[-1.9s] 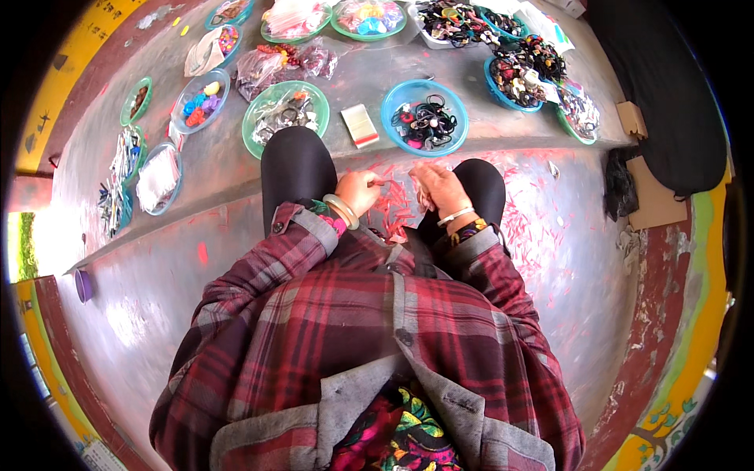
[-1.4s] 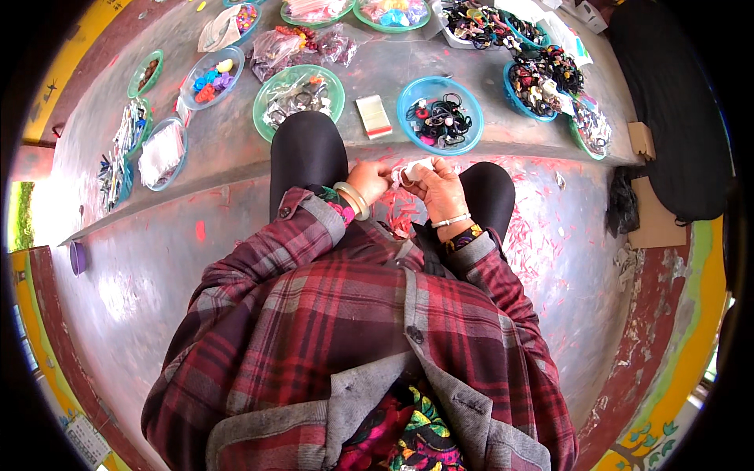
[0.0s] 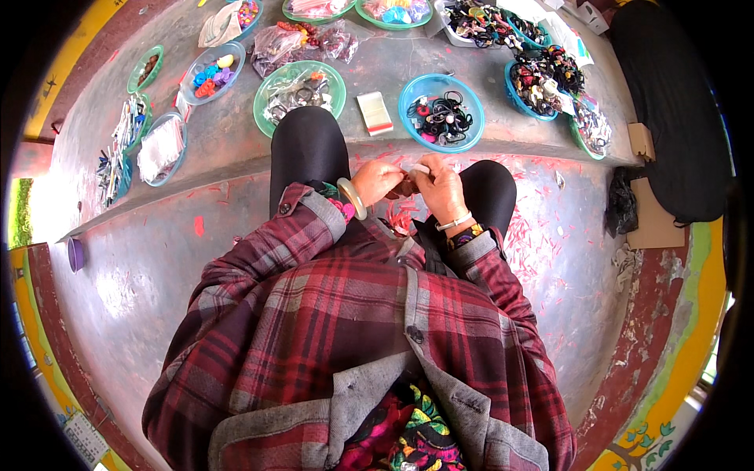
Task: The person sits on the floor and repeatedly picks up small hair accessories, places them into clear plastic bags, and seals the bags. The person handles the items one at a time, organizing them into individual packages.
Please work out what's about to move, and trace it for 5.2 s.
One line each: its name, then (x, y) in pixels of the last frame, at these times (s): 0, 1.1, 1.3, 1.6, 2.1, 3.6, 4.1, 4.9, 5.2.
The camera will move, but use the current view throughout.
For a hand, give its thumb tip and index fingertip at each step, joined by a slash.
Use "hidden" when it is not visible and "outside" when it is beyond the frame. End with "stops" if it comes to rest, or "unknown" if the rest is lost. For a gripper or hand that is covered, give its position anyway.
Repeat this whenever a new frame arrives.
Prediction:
left hand: (400, 176)/(408, 178) (402, 171)/(413, 176) (404, 172)/(416, 175) (406, 177)/(417, 172) (381, 145)/(379, 139) (389, 146)/(396, 160) (394, 157)/(387, 149) (402, 176)/(400, 170) (398, 176)/(395, 171)
right hand: (413, 173)/(417, 167) (414, 179)/(417, 173) (415, 181)/(415, 178) (413, 186)/(411, 187) (430, 161)/(428, 165) (408, 169)/(408, 165) (412, 169)/(408, 160) (408, 177)/(403, 173) (404, 180)/(400, 176)

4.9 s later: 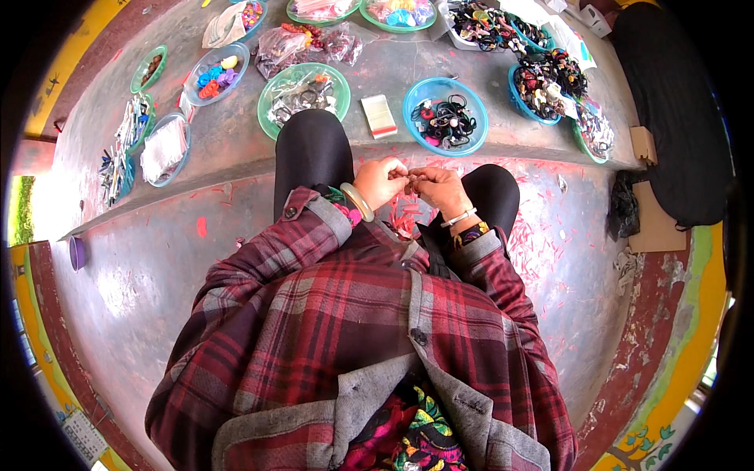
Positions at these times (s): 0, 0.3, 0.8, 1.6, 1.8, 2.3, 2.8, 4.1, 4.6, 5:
left hand: (407, 180)/(404, 174) (402, 180)/(399, 174) (403, 180)/(400, 180) (404, 185)/(402, 187) (405, 187)/(404, 189) (400, 178)/(401, 181) (402, 176)/(401, 181) (407, 190)/(402, 187) (404, 181)/(405, 179) (405, 183)/(405, 181)
right hand: (412, 181)/(408, 176) (409, 184)/(404, 179) (413, 182)/(419, 181) (413, 190)/(416, 191) (413, 187)/(417, 189) (417, 183)/(425, 177) (419, 182)/(417, 180) (413, 185)/(420, 187) (418, 166)/(427, 162) (416, 180)/(418, 177)

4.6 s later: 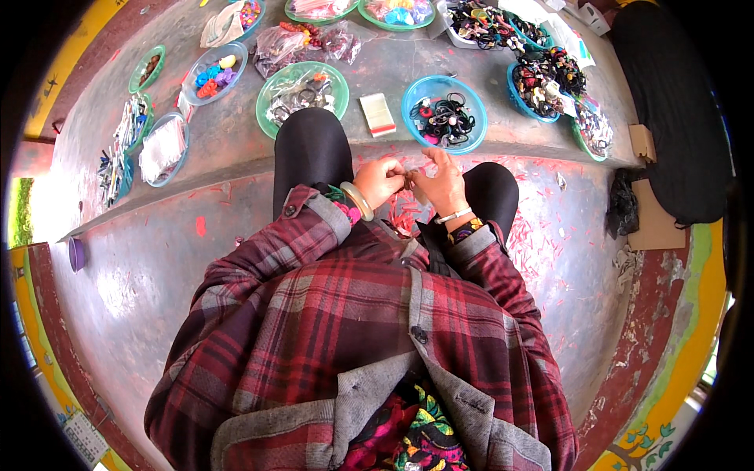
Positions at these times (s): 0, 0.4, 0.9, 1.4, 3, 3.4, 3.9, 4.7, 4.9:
right hand: (417, 164)/(425, 160) (414, 178)/(416, 175) (412, 179)/(421, 174) (412, 182)/(423, 183) (422, 175)/(417, 184) (413, 181)/(407, 182) (416, 184)/(410, 174) (417, 188)/(415, 187) (418, 191)/(416, 192)

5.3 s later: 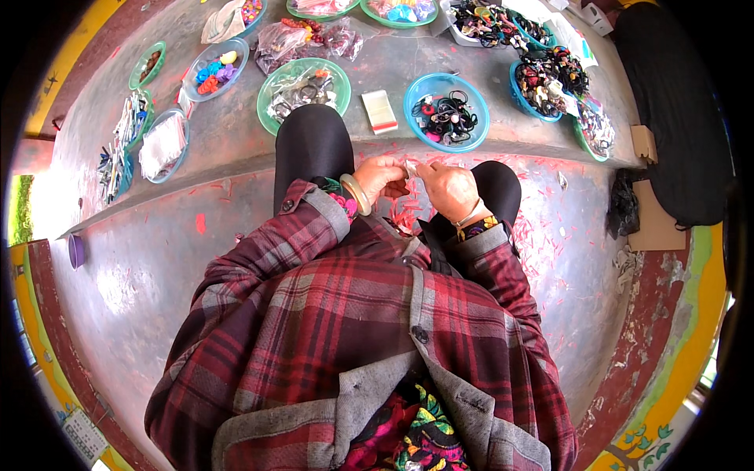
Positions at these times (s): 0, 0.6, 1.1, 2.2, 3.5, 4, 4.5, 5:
small clear plastic bag with hair accessory: (410, 172) (415, 180) (419, 178) (422, 175) (404, 166) (417, 164) (425, 160) (430, 159)
left hand: (405, 170)/(410, 171) (416, 185)/(422, 177) (413, 180)/(421, 175) (416, 184)/(425, 174) (401, 157)/(410, 157) (401, 151)/(411, 158) (408, 165)/(412, 166) (407, 163)/(412, 167)
right hand: (429, 177)/(425, 171) (438, 183)/(434, 175) (447, 180)/(444, 175) (439, 168)/(439, 168) (438, 161)/(436, 155) (441, 158)/(439, 159) (448, 156)/(443, 158) (455, 154)/(449, 155)

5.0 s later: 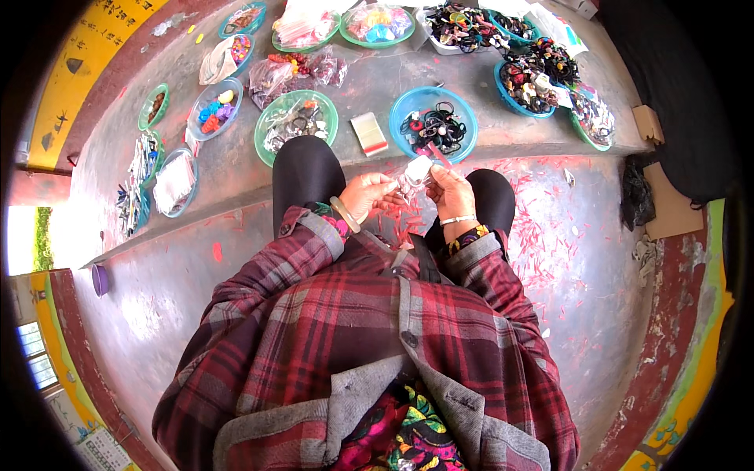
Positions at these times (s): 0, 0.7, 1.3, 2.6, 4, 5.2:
small clear plastic bag with hair accessory: (413, 175) (396, 190) (390, 194) (392, 194) (393, 200) (395, 189)
left hand: (391, 183)/(397, 185) (387, 184)/(394, 181) (387, 180)/(397, 178) (396, 195)/(406, 191) (393, 206)/(398, 208) (391, 191)/(401, 188)
right hand: (437, 167)/(432, 169) (411, 183)/(408, 186) (409, 184)/(407, 189) (398, 190)/(397, 188) (398, 202)/(402, 200) (399, 188)/(401, 184)

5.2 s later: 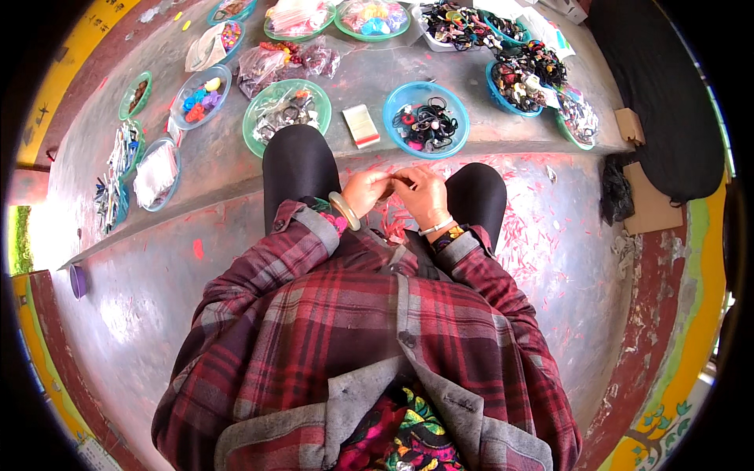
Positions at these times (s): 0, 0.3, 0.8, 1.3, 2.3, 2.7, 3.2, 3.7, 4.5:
small clear plastic bag with hair accessory: (391, 181) (390, 185) (392, 182) (389, 187) (383, 187) (384, 188) (383, 191) (377, 191) (386, 191)
left hand: (386, 183)/(396, 180) (386, 187)/(397, 179) (387, 184)/(399, 179) (391, 192)/(401, 188) (380, 170)/(391, 170) (380, 171)/(392, 175) (381, 174)/(391, 177) (380, 173)/(391, 177) (377, 168)/(392, 172)
right hand: (398, 180)/(399, 176) (396, 184)/(398, 180) (399, 183)/(402, 179) (396, 186)/(401, 184) (476, 161)/(474, 162) (530, 226)/(534, 226) (544, 235)/(542, 220) (525, 253)/(521, 255) (411, 188)/(409, 173)

